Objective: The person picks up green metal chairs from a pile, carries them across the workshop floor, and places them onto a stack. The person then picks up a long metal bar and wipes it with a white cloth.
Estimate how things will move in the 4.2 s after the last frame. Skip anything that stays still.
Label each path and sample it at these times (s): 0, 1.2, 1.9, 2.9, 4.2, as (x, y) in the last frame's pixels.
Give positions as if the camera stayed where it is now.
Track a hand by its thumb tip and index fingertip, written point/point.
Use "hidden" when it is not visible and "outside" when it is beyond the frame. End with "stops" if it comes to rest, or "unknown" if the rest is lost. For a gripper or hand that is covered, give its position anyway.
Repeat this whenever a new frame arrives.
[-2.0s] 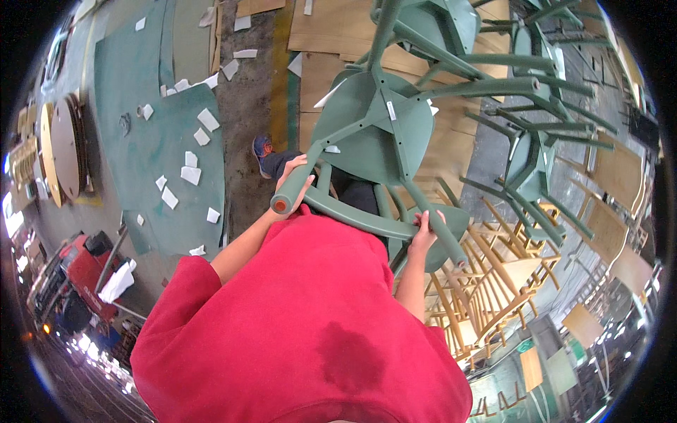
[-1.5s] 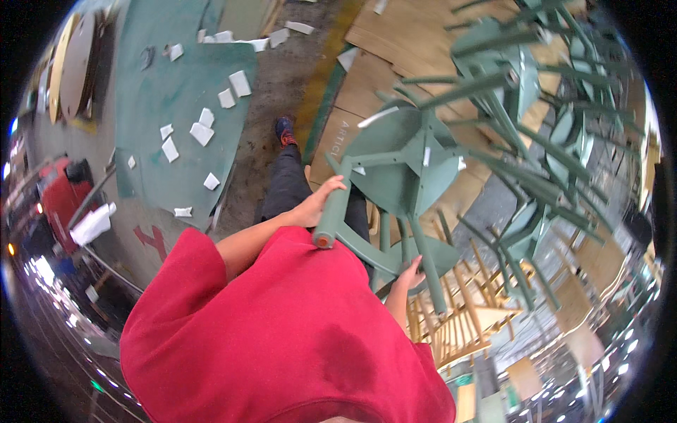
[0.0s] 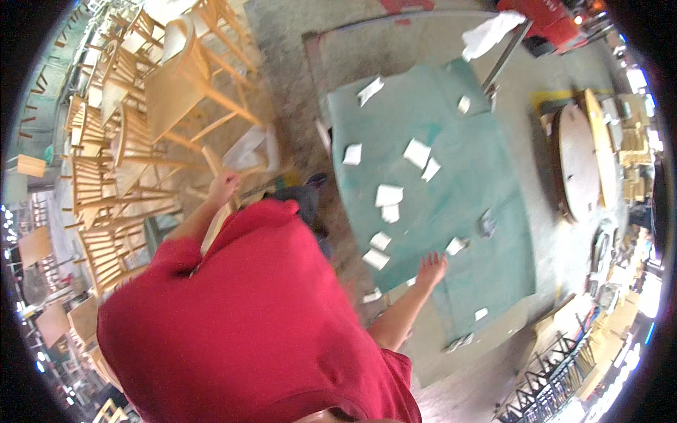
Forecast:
flatbed cart with green mat and metal handle bar: (434, 185) (443, 156) (463, 154) (449, 112) (433, 95)
left hand: (237, 178)/(239, 181) outside (496, 28)/(504, 35) (455, 1)/(459, 10) outside/(473, 2)
right hand: (444, 256)/(442, 253) (448, 27)/(451, 36) (444, 30)/(441, 38) (396, 4)/(392, 8) (355, 8)/(352, 12)

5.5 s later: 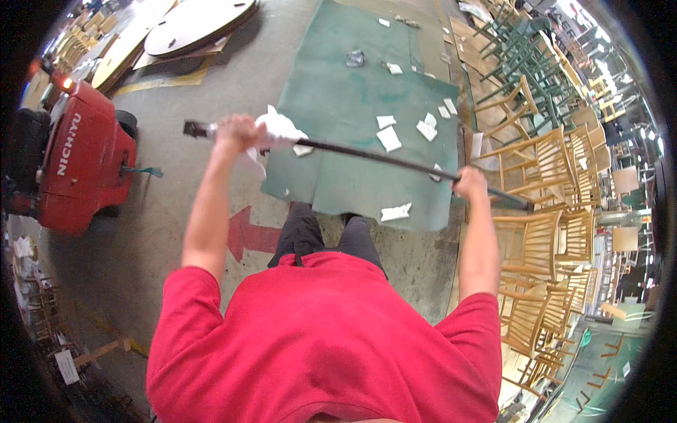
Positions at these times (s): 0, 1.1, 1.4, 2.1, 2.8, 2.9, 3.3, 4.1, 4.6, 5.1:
flatbed cart with green mat and metal handle bar: (365, 111) (367, 226) (354, 244) (410, 283) (386, 267) (416, 286) (413, 322) (325, 380) (334, 407) (373, 414)
left hand: (262, 125)/(249, 130) (248, 223)/(237, 221) (283, 300)/(268, 297) (265, 278)/(251, 271) (281, 341)/(268, 336) (303, 352)/(292, 346) (272, 322)/(253, 305) (230, 369)/(219, 353) (259, 415)/(243, 400) (259, 421)/(243, 406)
right hand: (451, 185)/(460, 180) (438, 264)/(448, 257) (460, 297)/(468, 290) (442, 307)/(453, 300) (454, 321)/(457, 315) (465, 331)/(468, 324) (460, 335)/(463, 329) (417, 377)/(427, 373) (427, 395)/(436, 389) (427, 404)/(434, 396)

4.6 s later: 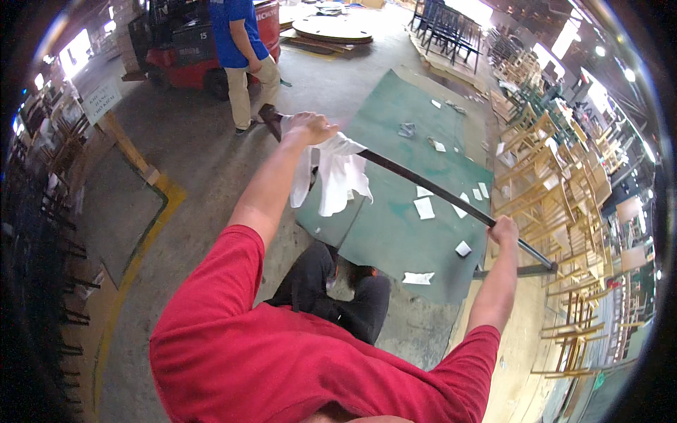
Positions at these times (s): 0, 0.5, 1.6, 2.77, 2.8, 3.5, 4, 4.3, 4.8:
flatbed cart with green mat and metal handle bar: (407, 169) (448, 176) (479, 281) (545, 364) (542, 369) (548, 394) (548, 396) (538, 415) outside
left hand: (336, 129)/(322, 127) (335, 129)/(318, 130) (324, 267)/(305, 256) outside outside outside outside outside outside
right hand: (489, 231)/(496, 230) (493, 236)/(496, 232) (504, 319)/(510, 311) (561, 344)/(562, 337) (561, 345)/(562, 338) (561, 382)/(561, 378) (562, 377)/(562, 374) (554, 393)/(554, 389) (547, 417)/(547, 413)

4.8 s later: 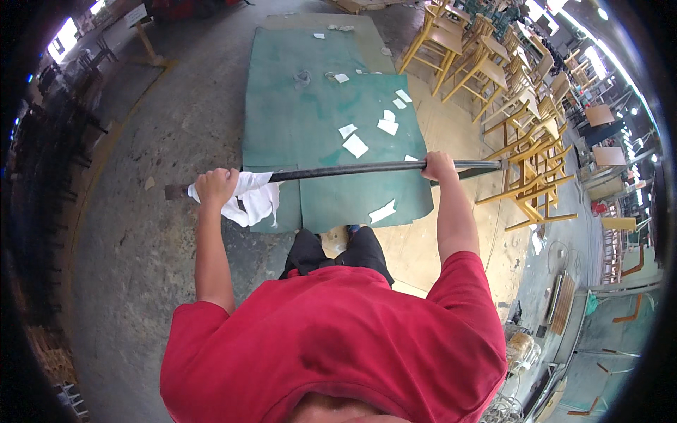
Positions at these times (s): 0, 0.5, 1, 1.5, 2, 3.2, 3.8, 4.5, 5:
flatbed cart with green mat and metal handle bar: (330, 118) (348, 157) (332, 144) (345, 201) (330, 181) (358, 323) (384, 365) (396, 381) (450, 350)
left hand: (232, 169)/(225, 177) (232, 188)/(223, 194) (212, 225)/(205, 230) (214, 226)/(204, 229) (220, 324)/(215, 329) (260, 381)/(251, 377) (297, 406)/(281, 398) outside outside
right hand: (425, 168)/(425, 165) (431, 169)/(434, 163) (433, 223)/(432, 216) (430, 224)/(434, 216) (438, 297)/(441, 292) (428, 345)/(435, 333) (446, 346)/(453, 332) (459, 398)/(461, 390) (448, 407)/(452, 398)

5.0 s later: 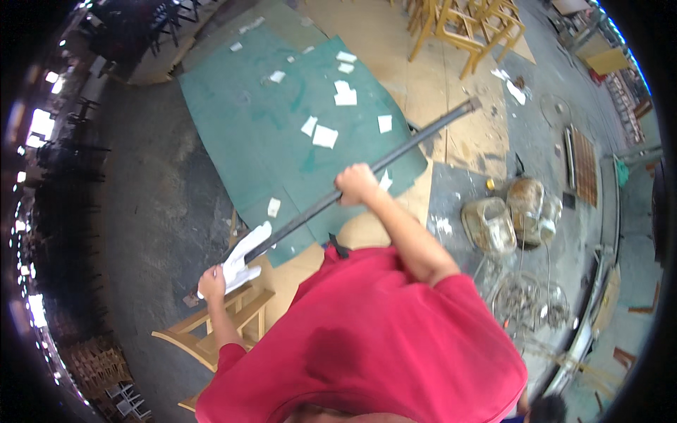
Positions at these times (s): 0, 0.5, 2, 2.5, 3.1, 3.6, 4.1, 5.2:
flatbed cart with green mat and metal handle bar: (291, 122) (353, 84) (259, 59) stops
left hand: (216, 266)/(215, 270) (405, 143)/(393, 144) (408, 72)/(409, 82) (359, 35)/(361, 42) outside outside outside outside
right hand: (344, 201)/(347, 189) (457, 200)/(454, 195) (446, 38)/(445, 44) (399, 1)/(403, 5) outside outside outside outside

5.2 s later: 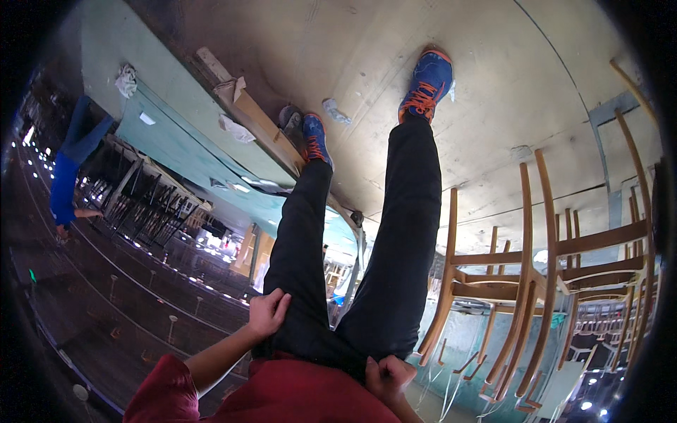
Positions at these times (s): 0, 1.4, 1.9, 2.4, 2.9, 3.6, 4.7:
flatbed cart with green mat and metal handle bar: (206, 159) (206, 159) (206, 159) (206, 159) (206, 159) (206, 159) (299, 319)
left hand: (289, 297)/(280, 303) (281, 266)/(286, 261) (256, 297)/(267, 287) (405, 284)/(413, 274) (395, 299)/(398, 294) (392, 299)/(394, 296) (323, 314)/(327, 314)
right hand: (370, 360)/(381, 375) (338, 276)/(354, 274) (239, 211)/(253, 208) (244, 240)/(246, 229) (318, 274)/(319, 268) (330, 311)/(332, 302) (347, 319)/(348, 317)

